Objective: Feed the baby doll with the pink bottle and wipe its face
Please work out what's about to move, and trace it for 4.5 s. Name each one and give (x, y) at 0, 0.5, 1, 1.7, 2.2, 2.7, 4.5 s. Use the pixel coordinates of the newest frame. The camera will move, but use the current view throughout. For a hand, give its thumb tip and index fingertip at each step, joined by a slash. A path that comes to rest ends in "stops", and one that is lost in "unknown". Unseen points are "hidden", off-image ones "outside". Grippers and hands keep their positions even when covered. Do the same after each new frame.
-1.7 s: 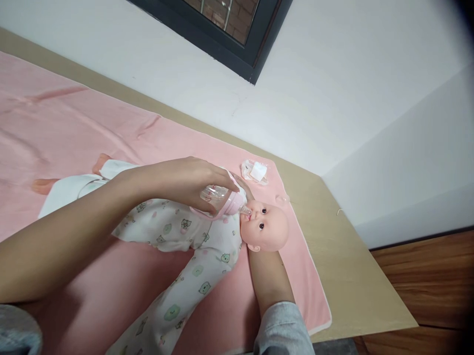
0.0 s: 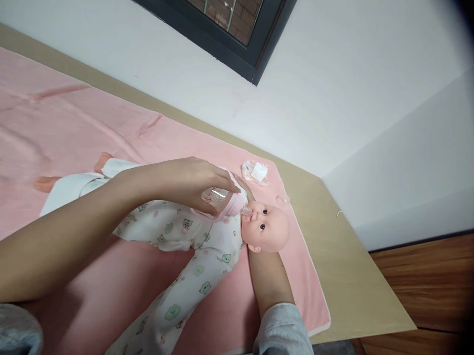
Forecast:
pink baby bottle: (225, 201) (225, 201) (225, 202) (225, 202) (225, 201) (220, 164) (175, 148)
left hand: (212, 204)/(236, 195) (213, 205)/(237, 196) (212, 203)/(238, 195) (211, 204)/(237, 195) (210, 203)/(236, 195) (214, 173)/(234, 141) (174, 145)/(158, 106)
right hand: (258, 251)/(260, 251) (255, 250)/(259, 254) (257, 252)/(259, 253) (252, 247)/(256, 253) (240, 240)/(243, 245) (256, 252)/(255, 250) unknown

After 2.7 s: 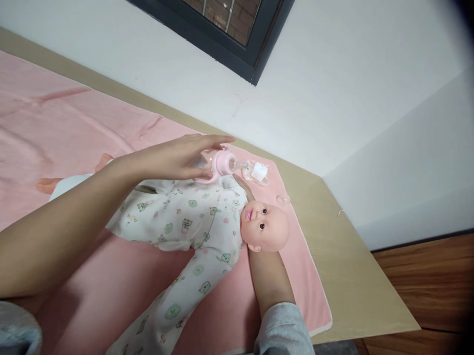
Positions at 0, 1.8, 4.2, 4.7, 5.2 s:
pink baby bottle: (218, 164) (174, 148) stops
baby doll in printed pajamas: (196, 217) hidden (204, 225) (203, 221) (202, 217)
left hand: (213, 173)/(232, 141) (174, 146)/(158, 107) (279, 212)/(272, 211) unknown

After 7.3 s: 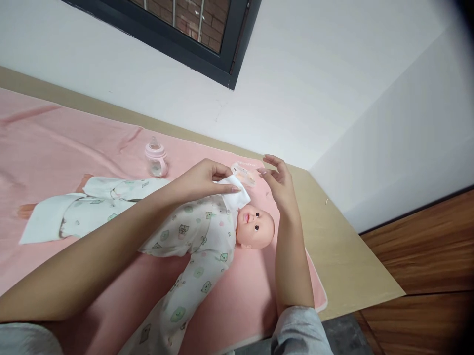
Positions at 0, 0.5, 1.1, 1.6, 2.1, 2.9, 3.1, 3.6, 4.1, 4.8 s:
white wipe: (236, 192) (238, 217) (241, 222) (238, 217) (239, 210) (246, 202) (248, 209) (245, 209) (242, 207) (238, 219)
left hand: (240, 190)/(232, 192) (240, 212)/(236, 217) (238, 218)/(242, 222) (236, 214)/(238, 219) (233, 207)/(238, 217) (237, 200)/(249, 209) (237, 209)/(250, 218) (236, 208)/(247, 217) (237, 201)/(243, 215) (236, 216)/(231, 220)
right hand: (263, 169)/(266, 157) (253, 191)/(253, 189) stops

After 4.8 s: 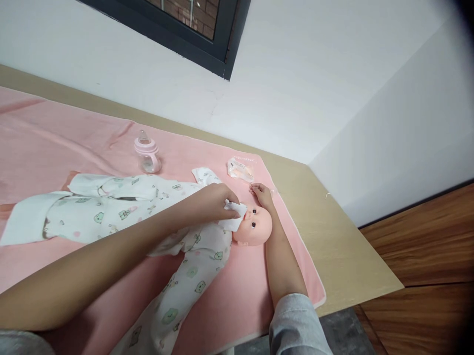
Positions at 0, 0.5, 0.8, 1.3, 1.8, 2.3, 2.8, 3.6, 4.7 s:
white wipe: (234, 216) (237, 218) (236, 216) (236, 210) (239, 205) (241, 202) (244, 207) (224, 174) (263, 171)
left hand: (231, 214)/(226, 217) (234, 215)/(237, 220) (234, 214)/(236, 220) (234, 205)/(237, 209) (228, 203)/(242, 208) (229, 199)/(245, 204) (232, 205)/(248, 210) (213, 172)/(225, 178) (155, 120)/(161, 106)
right hand: (253, 187)/(252, 186) (252, 186)/(252, 186) (252, 186)/(252, 186) (252, 187)/(252, 186) (252, 187)/(251, 186) (252, 187)/(252, 186) (252, 187)/(251, 186) (262, 174)/(258, 171) (272, 174)/(265, 168)

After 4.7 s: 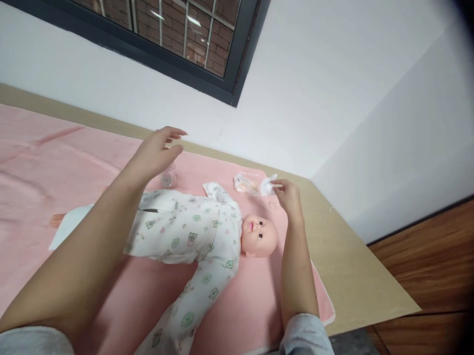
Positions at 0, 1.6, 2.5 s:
pink baby bottle: (167, 177) hidden (237, 189)
white wipe: (268, 185) (248, 183) (248, 183)
clear bottle cap: (273, 202) (272, 206) (271, 176)
right hand: (276, 189)/(270, 183) (271, 208)/(279, 200) (266, 189)/(283, 156)

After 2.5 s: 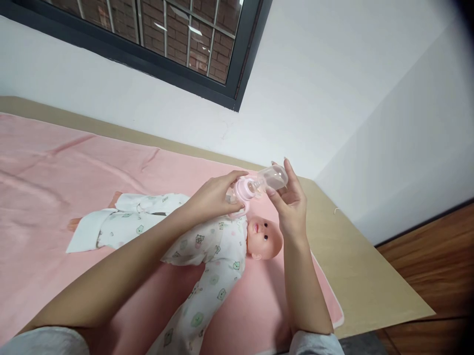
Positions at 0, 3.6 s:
pink baby bottle: (241, 191) (283, 201)
clear bottle cap: (275, 177) (289, 193)
right hand: (271, 190)/(287, 158) (298, 207)/(295, 208)

